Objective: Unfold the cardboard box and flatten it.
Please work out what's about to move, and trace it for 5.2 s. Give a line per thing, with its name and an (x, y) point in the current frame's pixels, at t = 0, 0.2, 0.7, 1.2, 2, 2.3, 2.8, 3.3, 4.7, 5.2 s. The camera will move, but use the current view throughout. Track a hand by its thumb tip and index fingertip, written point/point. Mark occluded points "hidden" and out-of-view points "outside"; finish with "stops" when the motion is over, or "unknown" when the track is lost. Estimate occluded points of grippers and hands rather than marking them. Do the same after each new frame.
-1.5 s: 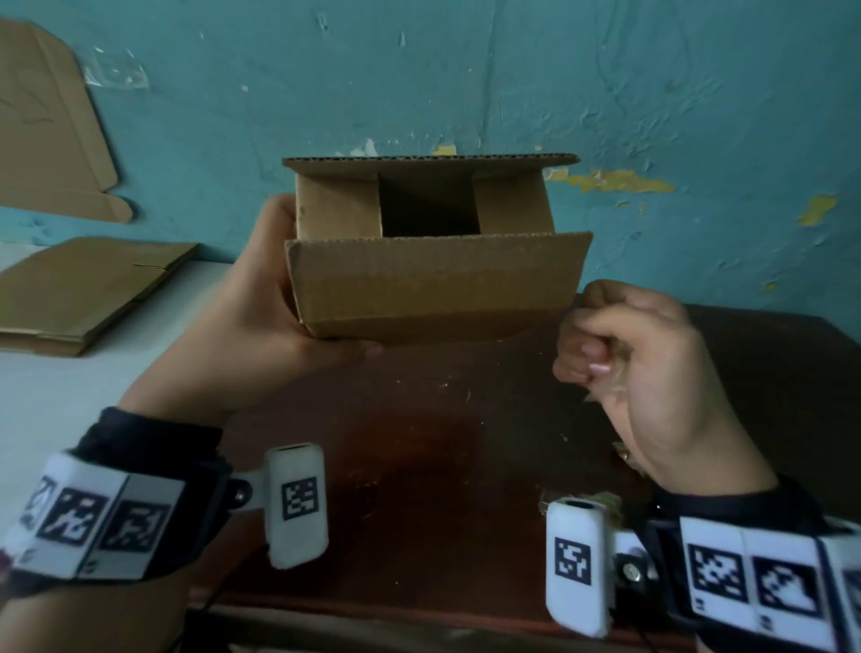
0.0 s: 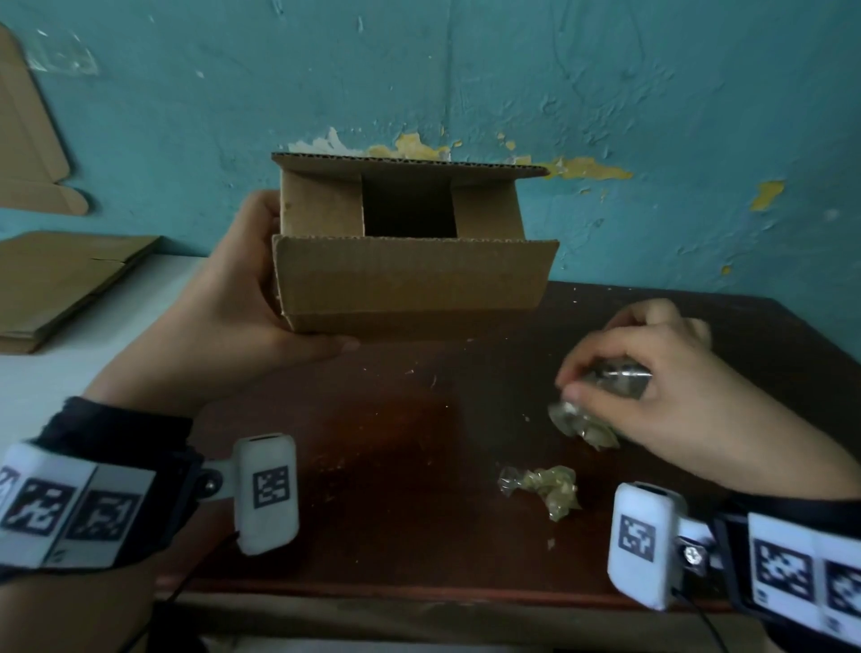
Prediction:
small brown cardboard box: (410, 245) (414, 250) (412, 249) (413, 248) (440, 295) (445, 292) (493, 275) (438, 292) (426, 294) (368, 292)
crumpled strip of clear tape: (605, 390) (594, 348) (552, 400) (546, 417) stops
left hand: (358, 338)/(318, 216) (362, 337)/(321, 217) (365, 345)/(323, 219) (362, 344)/(329, 219) (391, 344)/(375, 234) (397, 341)/(384, 223) (326, 307)/(386, 219) (390, 314)/(336, 243) (331, 290)/(352, 300) (265, 320)/(311, 279)
right hand: (560, 394)/(554, 383) (606, 381)/(584, 339) (579, 392)/(604, 374) (585, 370)/(571, 360) (481, 336)/(560, 365) (497, 318)/(549, 299) (587, 292)/(600, 313) (524, 302)/(547, 351) (520, 282)/(503, 252) (423, 328)/(404, 318)

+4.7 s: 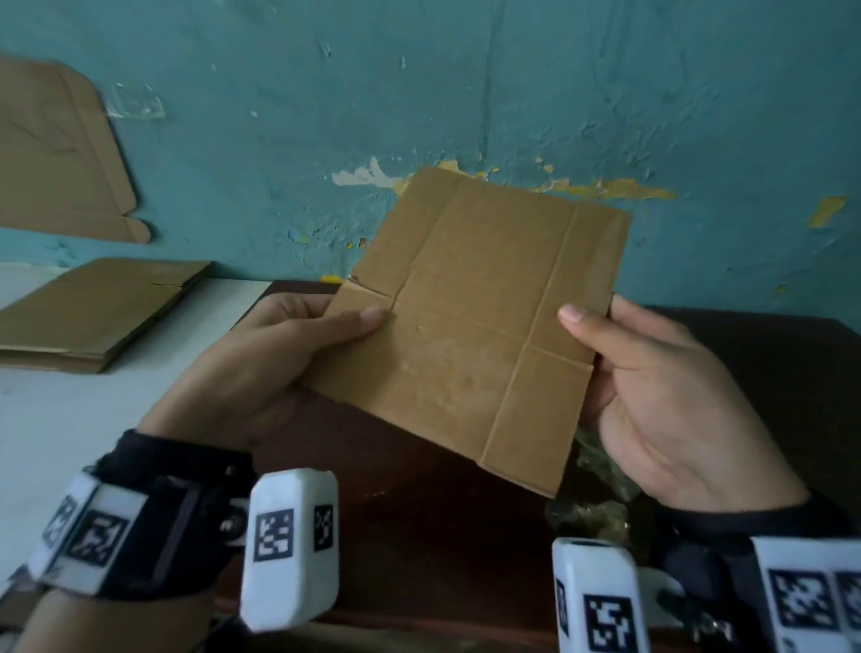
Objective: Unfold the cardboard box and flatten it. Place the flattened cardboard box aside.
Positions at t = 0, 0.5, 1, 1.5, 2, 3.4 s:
small brown cardboard box: (471, 323) (414, 321) (356, 327) (252, 278) (96, 286) (90, 306)
left hand: (380, 320)/(397, 328) (317, 349)/(360, 309) (293, 391)/(344, 365) (152, 343)/(205, 312) outside/(53, 308) (103, 368)/(69, 342)
right hand: (567, 311)/(549, 281) (467, 357)/(449, 346) (420, 367)/(396, 365) (418, 332)/(369, 364) (420, 366)/(381, 392) (344, 350)/(320, 339)

